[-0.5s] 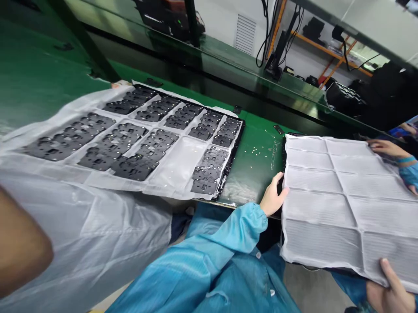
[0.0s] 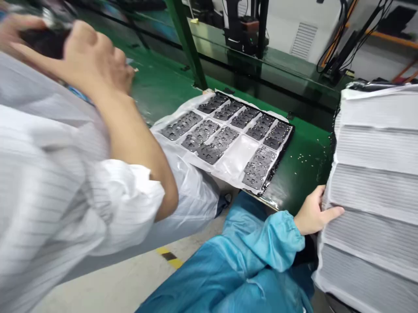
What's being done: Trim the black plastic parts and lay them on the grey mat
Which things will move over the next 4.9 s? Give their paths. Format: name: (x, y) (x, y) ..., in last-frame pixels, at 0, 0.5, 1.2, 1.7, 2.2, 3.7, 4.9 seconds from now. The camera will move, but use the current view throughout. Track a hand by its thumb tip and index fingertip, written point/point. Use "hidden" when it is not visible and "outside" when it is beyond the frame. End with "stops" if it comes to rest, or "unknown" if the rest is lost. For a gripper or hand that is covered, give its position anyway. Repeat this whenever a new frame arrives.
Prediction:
black tray lined with grey mat: (382, 196) outside (387, 248) (387, 239) (387, 239) (368, 233) (388, 227)
small black plastic part: hidden hidden (345, 144) (347, 145) (348, 145) (322, 161) (316, 158)
left hand: (348, 214)/(335, 191) outside (340, 146)/(346, 142) (348, 154)/(349, 147) (352, 150)/(352, 143) (330, 165)/(325, 157) (320, 160)/(313, 161)

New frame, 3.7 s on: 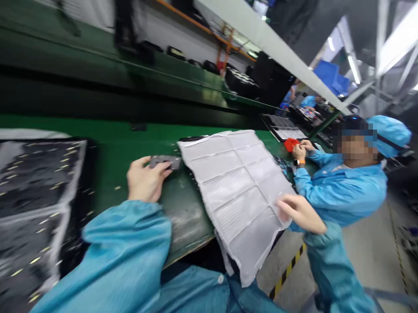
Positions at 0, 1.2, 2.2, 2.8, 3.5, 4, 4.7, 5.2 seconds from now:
black tray lined with grey mat: (243, 190) (248, 175) stops
small black plastic part: (165, 163) (153, 165) (155, 165) (153, 163) (150, 165) (154, 166) (153, 166) (158, 168)
left hand: (176, 162)/(166, 157) (160, 163)/(154, 169) (159, 162)/(154, 170) (157, 163)/(153, 170) (156, 163)/(153, 170) (159, 165)/(155, 173) (157, 166)/(154, 174) (159, 168)/(158, 174)
right hand: (277, 208)/(278, 217) (156, 156)/(163, 160) (166, 153)/(163, 154) (161, 155)/(161, 156) (161, 158)/(159, 155) (162, 159)/(162, 159) stops

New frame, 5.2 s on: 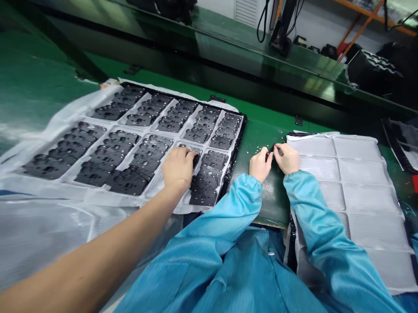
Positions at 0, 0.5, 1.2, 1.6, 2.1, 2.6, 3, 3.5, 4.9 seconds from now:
left hand: (273, 154)/(270, 158) (269, 149)/(265, 154) (279, 150)/(275, 154) (281, 151)/(276, 155) (272, 148)/(268, 143) (261, 144)/(262, 143) stops
right hand: (276, 147)/(274, 146) (277, 148)/(274, 148) (280, 145)/(278, 144) (282, 144)/(280, 145) (280, 144)/(280, 147) (274, 147)/(274, 153) (270, 149)/(271, 155) stops

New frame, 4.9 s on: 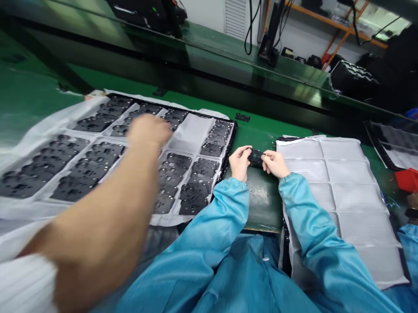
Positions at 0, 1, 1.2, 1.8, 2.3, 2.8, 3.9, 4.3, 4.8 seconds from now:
small black plastic part: (256, 158) (261, 159) (260, 159) (261, 154) (298, 138) (287, 148) stops
small black plastic part: (242, 116) (242, 116) (242, 116) (242, 116) (242, 116) (242, 116) (285, 159) (280, 157) (300, 154)
left hand: (252, 149)/(252, 147) (253, 152)/(254, 150) (253, 152)/(254, 150) (258, 153)/(256, 150) (266, 160)/(265, 163) (262, 140)/(264, 141) (277, 155)/(274, 151) (277, 155)/(272, 156) (281, 157)/(276, 156)
right hand: (261, 156)/(262, 161) (267, 152)/(264, 152) (267, 152)/(264, 153) (273, 147)/(271, 149) (302, 135)/(302, 133) (293, 143)/(289, 143) (300, 138)/(296, 136) (277, 144)/(271, 144) (280, 147)/(277, 147)

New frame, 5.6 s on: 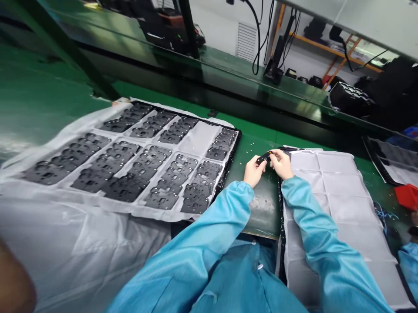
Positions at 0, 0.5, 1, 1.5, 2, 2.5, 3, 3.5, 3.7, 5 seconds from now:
left hand: (267, 162)/(265, 163) (269, 162)/(267, 161) (259, 154)/(262, 153) (255, 155)/(257, 154) (256, 157)/(257, 151) (255, 154)/(257, 152) stops
right hand: (270, 154)/(269, 154) (271, 153)/(269, 152) (268, 153)/(269, 153) (263, 156)/(264, 161) stops

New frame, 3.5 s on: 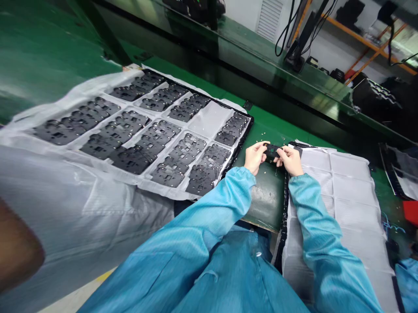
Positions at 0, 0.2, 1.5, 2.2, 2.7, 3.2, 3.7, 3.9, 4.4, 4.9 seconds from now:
small black plastic part: (272, 151) (272, 151) (270, 153) (300, 142) (305, 156) (305, 156) (305, 155) (305, 157) (308, 157) hidden
small black plastic part: (248, 105) (248, 105) (248, 105) (248, 105) (248, 105) (275, 111) (290, 114) (294, 115) (307, 103) hidden
left hand: (267, 147)/(269, 143) (267, 150)/(269, 143) (266, 147)/(269, 146) (279, 152)/(277, 149) (274, 135)/(276, 132) (274, 122)/(270, 113) unknown
right hand: (277, 149)/(278, 156) (277, 148)/(279, 156) (276, 151)/(276, 155) (304, 141)/(309, 140) (313, 148)/(310, 148) (311, 148)/(306, 149) (313, 146)/(308, 147) (315, 149)/(312, 147) (318, 145)/(314, 144) (293, 144)/(290, 142)

